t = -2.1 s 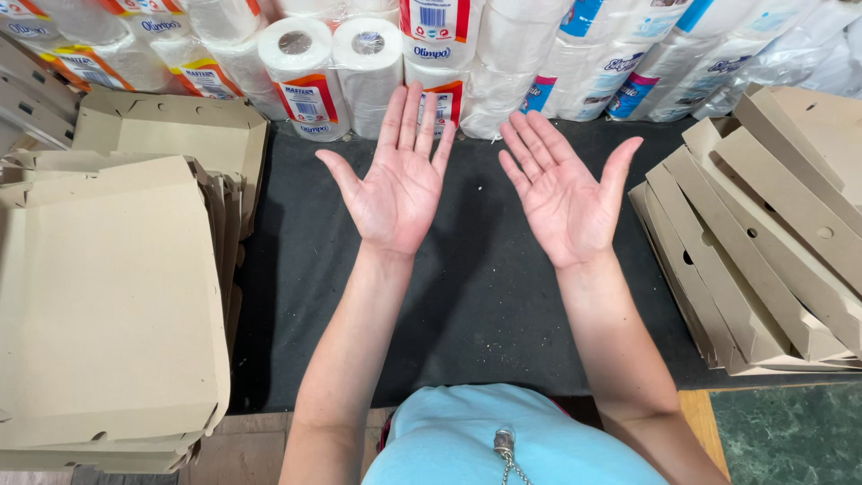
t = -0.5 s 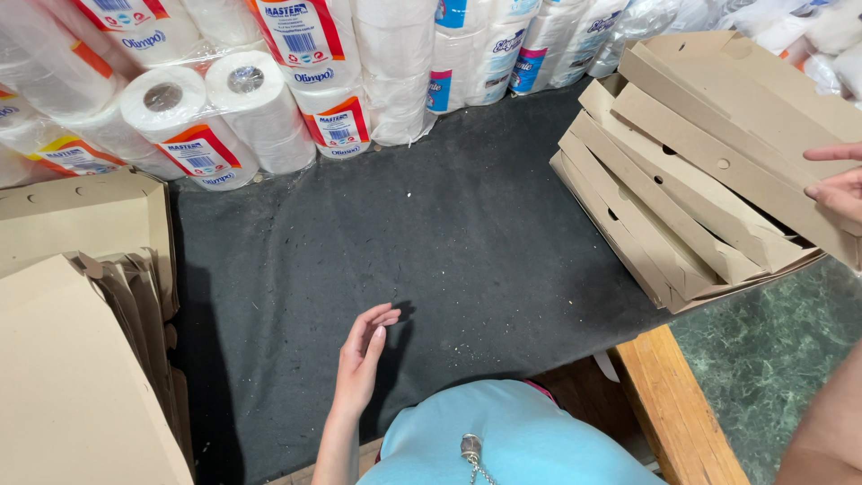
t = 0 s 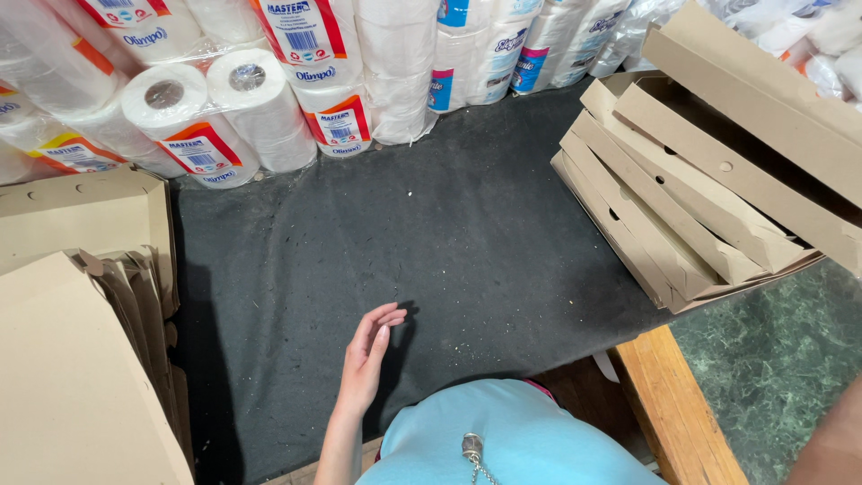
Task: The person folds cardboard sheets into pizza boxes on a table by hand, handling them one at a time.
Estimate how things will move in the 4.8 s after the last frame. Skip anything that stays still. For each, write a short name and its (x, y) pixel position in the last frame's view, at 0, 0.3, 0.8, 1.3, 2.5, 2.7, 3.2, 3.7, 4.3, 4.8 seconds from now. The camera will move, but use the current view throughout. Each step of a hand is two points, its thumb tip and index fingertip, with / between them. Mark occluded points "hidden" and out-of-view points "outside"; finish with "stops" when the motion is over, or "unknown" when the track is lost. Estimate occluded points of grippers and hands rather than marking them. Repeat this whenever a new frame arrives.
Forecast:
brown cardboard pizza box tray: (746, 108) (745, 111) (744, 117) (794, 107) outside outside (826, 101) (576, 184) (408, 241) (394, 243)
brown cardboard pizza box tray: (700, 166) (716, 165) (736, 164) (808, 194) (796, 173) (814, 186) (793, 165) (725, 130) (656, 95) (656, 95)
left hand: (385, 328)/(396, 307) (392, 329)/(403, 308) (553, 294)/(561, 238) (740, 248)/(812, 157) (734, 148)/(745, 156) (786, 159)/(782, 179) (820, 223)/(824, 191) (583, 59)/(629, 8) (251, 319)/(248, 318) (397, 341)/(386, 326)

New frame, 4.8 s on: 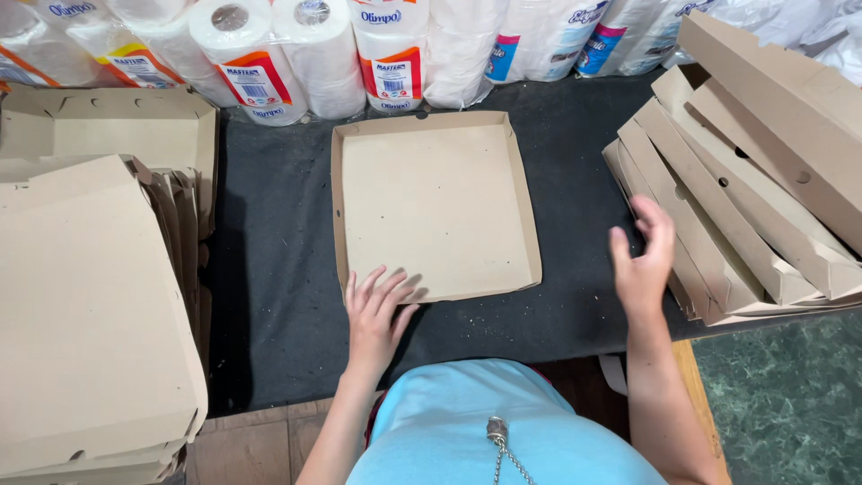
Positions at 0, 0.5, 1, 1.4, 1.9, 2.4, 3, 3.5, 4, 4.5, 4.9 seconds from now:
left hand: (417, 305)/(409, 288) (438, 283)/(439, 280) (438, 285)/(446, 284) (432, 286)/(441, 284) (338, 279)/(346, 258) (478, 295)/(466, 288) (486, 280)/(479, 270) (469, 275)/(467, 264) (357, 261)/(346, 255) (483, 296)/(471, 289) (480, 292)/(492, 279)
right hand: (611, 233)/(626, 206) (529, 281)/(540, 275) (520, 280)/(521, 276) (544, 277)/(546, 275) (543, 265)/(557, 249) (514, 274)/(527, 238) (518, 281)/(520, 279) (544, 282)/(544, 279) (560, 275)/(574, 255) (526, 288)/(539, 264) (529, 282)/(532, 279)

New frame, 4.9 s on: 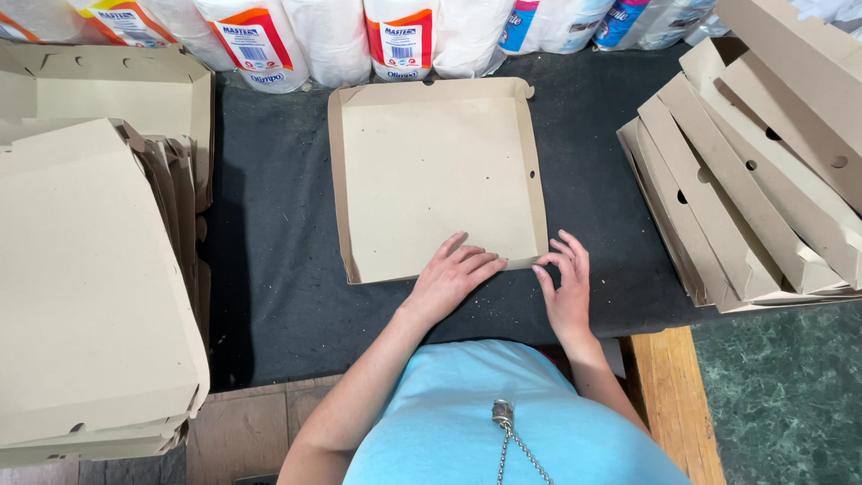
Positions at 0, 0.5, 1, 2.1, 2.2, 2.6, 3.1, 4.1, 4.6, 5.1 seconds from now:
left hand: (487, 276)/(500, 263) (483, 274)/(500, 264) (337, 217)/(343, 209) (494, 274)/(484, 249) (494, 272)/(483, 246) (495, 271)/(482, 247) (491, 268)/(480, 244) (395, 264)/(371, 223) (386, 188)/(363, 147) (395, 129)/(369, 93)
right hand: (537, 266)/(541, 264) (551, 262)/(550, 262) (576, 262)/(566, 288) (528, 274)/(537, 266) (532, 269)/(540, 266) (526, 263)/(535, 260) (523, 266)/(525, 267) (474, 237)/(500, 197) (464, 192)/(491, 147) (446, 129)/(479, 91)

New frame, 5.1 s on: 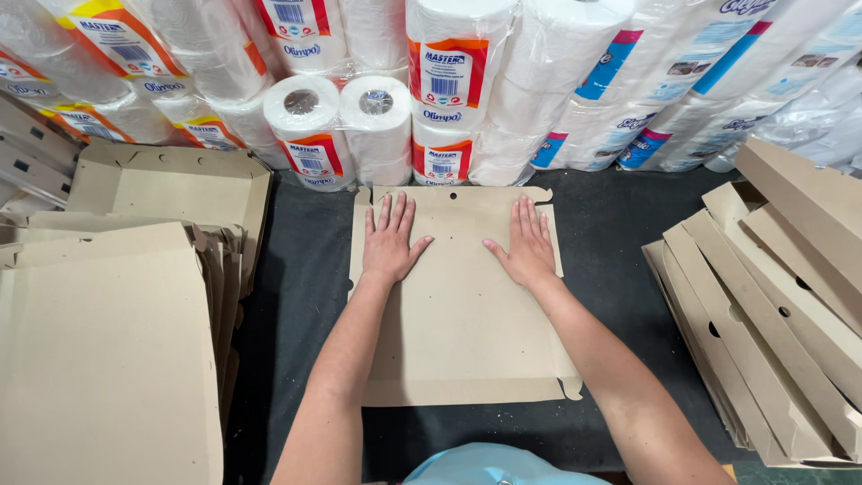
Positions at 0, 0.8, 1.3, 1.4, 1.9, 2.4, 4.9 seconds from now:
brown cardboard pizza box tray: (461, 292) (459, 303) (452, 325) (456, 326) (359, 357) (24, 381) (126, 427)
brown cardboard pizza box tray: (808, 209) (808, 209) (808, 209) (808, 209) (808, 209) hidden (836, 389)
left hand: (433, 236)/(413, 201) (460, 361)/(440, 313) (388, 435)/(362, 406) (387, 433)/(350, 404) (360, 437)/(306, 412) outside (442, 404)/(408, 333)
right hand: (482, 239)/(514, 205) (500, 319)/(530, 282) (561, 345)/(566, 328) (565, 349)/(569, 322) (536, 367)/(520, 341) (512, 371)/(497, 352) outside

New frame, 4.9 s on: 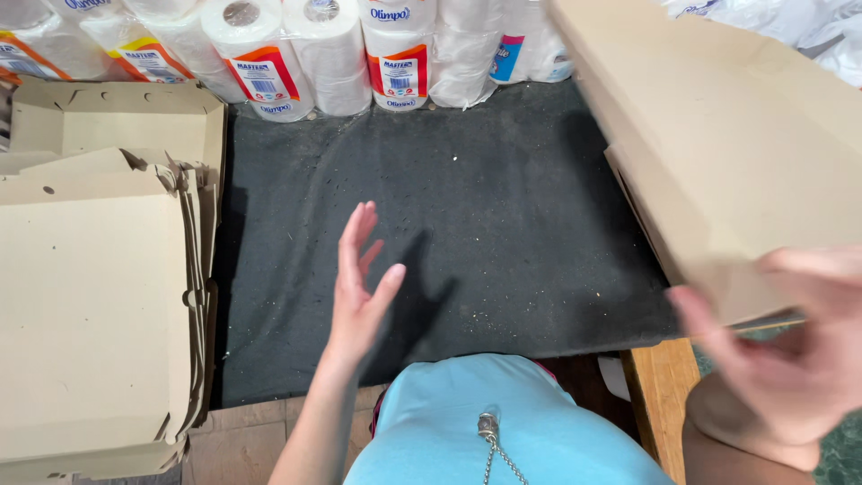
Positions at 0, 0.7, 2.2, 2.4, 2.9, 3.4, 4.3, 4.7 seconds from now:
brown cardboard pizza box tray: (721, 155) (441, 216) (432, 185) (435, 187) (432, 190) (428, 218) (421, 203) (426, 209)
left hand: (396, 269)/(360, 211) (350, 243)/(333, 203) (481, 298)/(499, 266) (482, 301)/(497, 269) (321, 220)/(329, 205) (450, 313)/(437, 307) (471, 280)/(470, 277) (454, 269)/(455, 261)
right hand: (619, 298)/(708, 332) (503, 329)/(497, 292) (527, 268)/(525, 268) (545, 269)/(545, 268) (560, 267)/(552, 278) (526, 261)/(519, 253) (514, 290)/(514, 284) (536, 296)/(536, 290)

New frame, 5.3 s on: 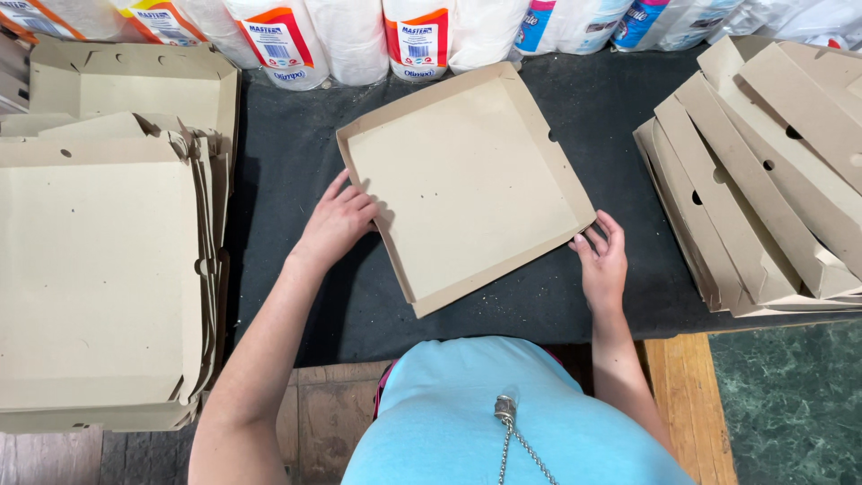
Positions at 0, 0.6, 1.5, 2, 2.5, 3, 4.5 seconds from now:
brown cardboard pizza box tray: (465, 186) (436, 200) (446, 190) (432, 185) (440, 187) (441, 194) (435, 197)
left hand: (373, 231)/(371, 215) (477, 296)/(476, 291) (438, 283)/(430, 279) (471, 268)/(464, 267) (462, 281)/(453, 279) (435, 279)/(421, 237) (418, 179)/(399, 144)
right hand: (579, 239)/(605, 215) (546, 255)/(553, 222) (549, 200)/(573, 170) (543, 255)/(552, 253) (560, 275)/(558, 270) (473, 240)/(495, 203) (467, 168)/(492, 133)

